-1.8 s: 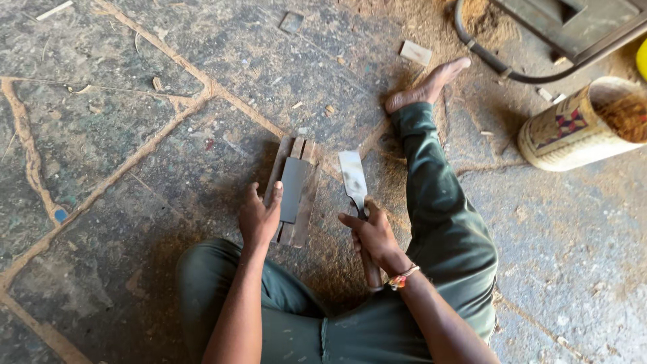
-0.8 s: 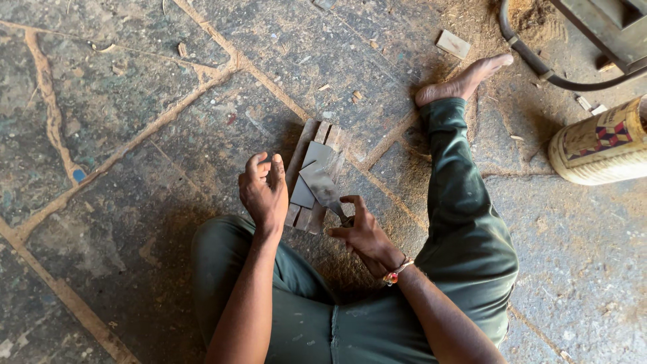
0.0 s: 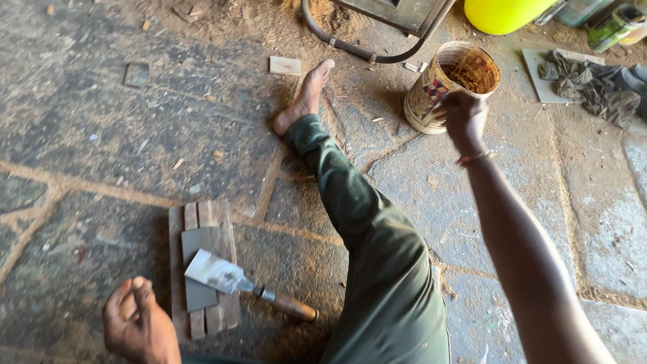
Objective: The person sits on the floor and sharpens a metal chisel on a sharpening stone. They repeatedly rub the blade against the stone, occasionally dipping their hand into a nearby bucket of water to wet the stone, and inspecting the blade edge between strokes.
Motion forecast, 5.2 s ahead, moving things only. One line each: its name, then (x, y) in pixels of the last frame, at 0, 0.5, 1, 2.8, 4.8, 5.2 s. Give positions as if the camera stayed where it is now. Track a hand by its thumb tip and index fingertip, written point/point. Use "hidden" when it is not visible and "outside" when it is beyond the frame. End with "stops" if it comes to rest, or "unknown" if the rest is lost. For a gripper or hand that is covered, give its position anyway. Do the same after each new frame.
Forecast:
cream bucket with patterned label and rusty interior: (450, 88) (450, 93) (442, 173) (431, 200) stops
left hand: (139, 278)/(130, 283) (141, 262)/(135, 268) (137, 257)/(149, 262) (141, 266)/(138, 267) stops
right hand: (445, 90)/(439, 95) (447, 106)/(454, 77) (426, 184)/(425, 161) unknown

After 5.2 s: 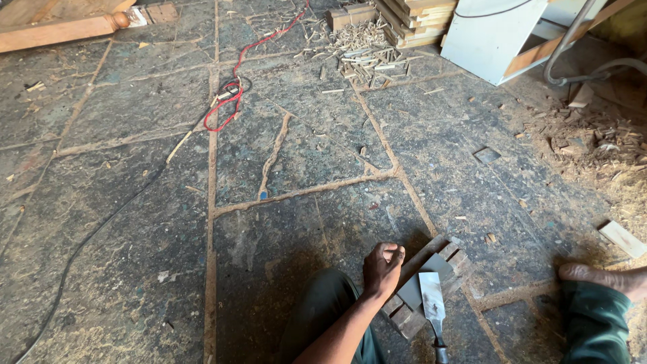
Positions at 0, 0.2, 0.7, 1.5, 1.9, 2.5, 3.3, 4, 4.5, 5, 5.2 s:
wide metal chisel with wooden handle: (439, 336) (439, 336) (439, 336) (439, 336) (439, 336) (439, 336) (439, 336) (464, 347) (475, 359) (475, 361) (502, 325)
left hand: (401, 248)/(395, 248) (401, 248)/(395, 248) (402, 258)/(400, 255) (397, 252)/(393, 251) (397, 252)/(393, 250) (399, 242)/(412, 249) (404, 242)/(431, 251) (463, 313)/(459, 305) (495, 352)/(468, 356) (492, 351)/(470, 358) (514, 323)/(491, 330)

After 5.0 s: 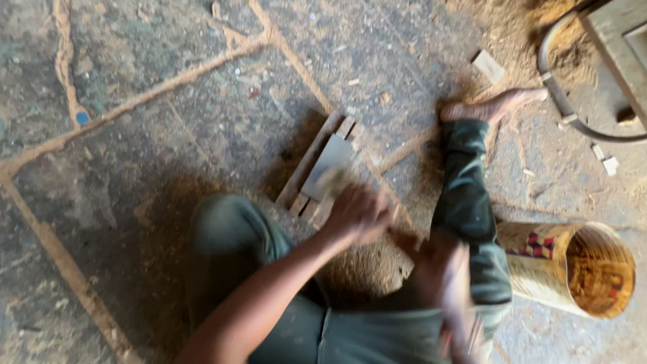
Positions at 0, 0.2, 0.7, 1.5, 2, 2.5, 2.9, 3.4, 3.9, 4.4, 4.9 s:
wide metal chisel with wooden handle: (376, 220) (395, 183) (390, 186) (381, 196) (392, 202) (392, 205) (366, 236) (371, 223) (413, 193) (379, 215) (376, 218)
left hand: (389, 206)/(372, 217) (405, 177)/(387, 189) (403, 178)/(385, 190) (385, 192)/(371, 204) (404, 194)/(385, 205) (404, 192)/(384, 205) (383, 210)/(363, 226) (384, 202)/(367, 220) (385, 160)/(373, 140) (338, 150)/(324, 132) (333, 148)/(322, 134)
right hand: (397, 241)/(400, 240) (416, 213)/(415, 205) (410, 209)/(408, 200) (397, 221)/(405, 220) (408, 224)/(427, 241) (410, 226)/(426, 238) (390, 243)/(397, 238) (397, 237)/(395, 227) (422, 230)/(434, 220) (394, 253)/(408, 239) (390, 256)/(404, 242)

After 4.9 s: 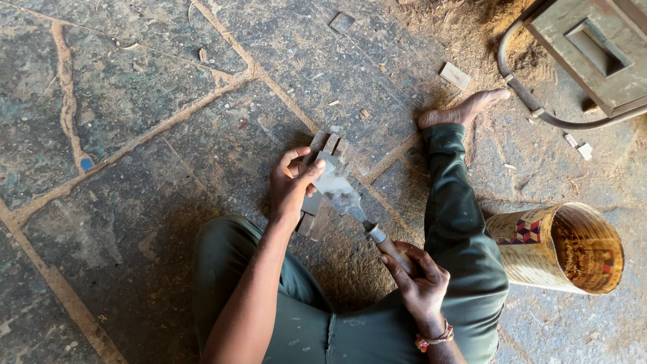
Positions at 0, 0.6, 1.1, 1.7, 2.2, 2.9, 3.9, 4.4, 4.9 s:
wide metal chisel with wooden handle: (368, 224) (363, 228) (380, 222) (373, 248) (375, 256) (360, 236) (336, 246) (343, 241) (341, 241)
left hand: (320, 164)/(308, 153) (319, 165)/(307, 154) (324, 169)/(342, 173) (374, 232)/(374, 224) (380, 243)/(372, 239) (311, 202)/(307, 194) (323, 253)/(314, 202) (324, 253)/(311, 201) (326, 249)/(312, 196)
right hand: (386, 259)/(398, 244) (382, 262)/(396, 247) (403, 262)/(388, 248) (355, 279)/(359, 279) (356, 287)/(361, 287) (350, 260)/(355, 265) (319, 233)/(323, 202) (323, 226)/(322, 202) (325, 225)/(324, 204)

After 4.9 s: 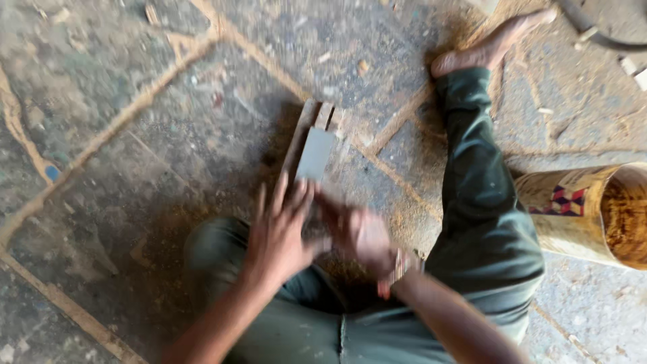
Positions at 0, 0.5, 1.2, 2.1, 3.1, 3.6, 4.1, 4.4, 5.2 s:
wide metal chisel with wooden handle: (347, 222) (349, 222) (361, 155) (354, 173) (352, 175) (358, 171) (351, 174) (368, 153) (350, 220)
left hand: (331, 235)/(309, 177) (330, 243)/(310, 184) (341, 178)/(315, 126) (331, 186)/(317, 135) (325, 180)/(324, 134) (337, 188)/(313, 149) (331, 182)/(318, 134) (316, 139)/(291, 94) (333, 227)/(310, 178)
right hand: (328, 206)/(325, 181) (326, 211)/(322, 184) (331, 158)/(325, 137) (326, 169)/(327, 142) (330, 163)/(332, 138) (331, 168)/(326, 144) (332, 169)/(332, 145) (350, 147)/(360, 118) (328, 216)/(320, 188)

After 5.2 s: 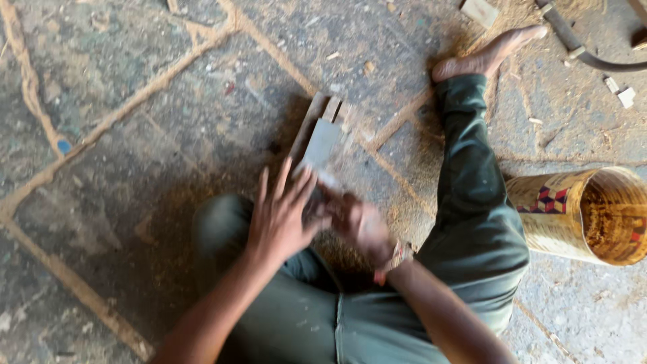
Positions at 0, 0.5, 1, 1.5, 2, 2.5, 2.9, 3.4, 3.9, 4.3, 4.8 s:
wide metal chisel with wooden handle: (349, 210) (347, 210) (346, 203) (350, 199) (353, 188) (373, 138) (388, 201) (382, 182) (373, 193) (378, 195) (349, 184)
left hand: (332, 215)/(313, 168) (330, 216)/(313, 160) (333, 208)/(318, 153) (334, 203)/(324, 149) (339, 195)/(323, 141) (340, 120)/(334, 66) (494, 138)/(509, 101) (526, 206)/(528, 205) (600, 197)/(607, 192) (338, 138)/(336, 124) (317, 194)/(312, 151)
right hand: (327, 206)/(322, 178) (316, 196)/(327, 167) (324, 189)/(332, 172) (323, 185)/(332, 163) (327, 178)/(334, 149) (350, 124)/(366, 97) (411, 167)/(390, 165) (391, 160)/(378, 163) (390, 163)/(375, 160) (392, 165)/(375, 159) (331, 174)/(329, 153)

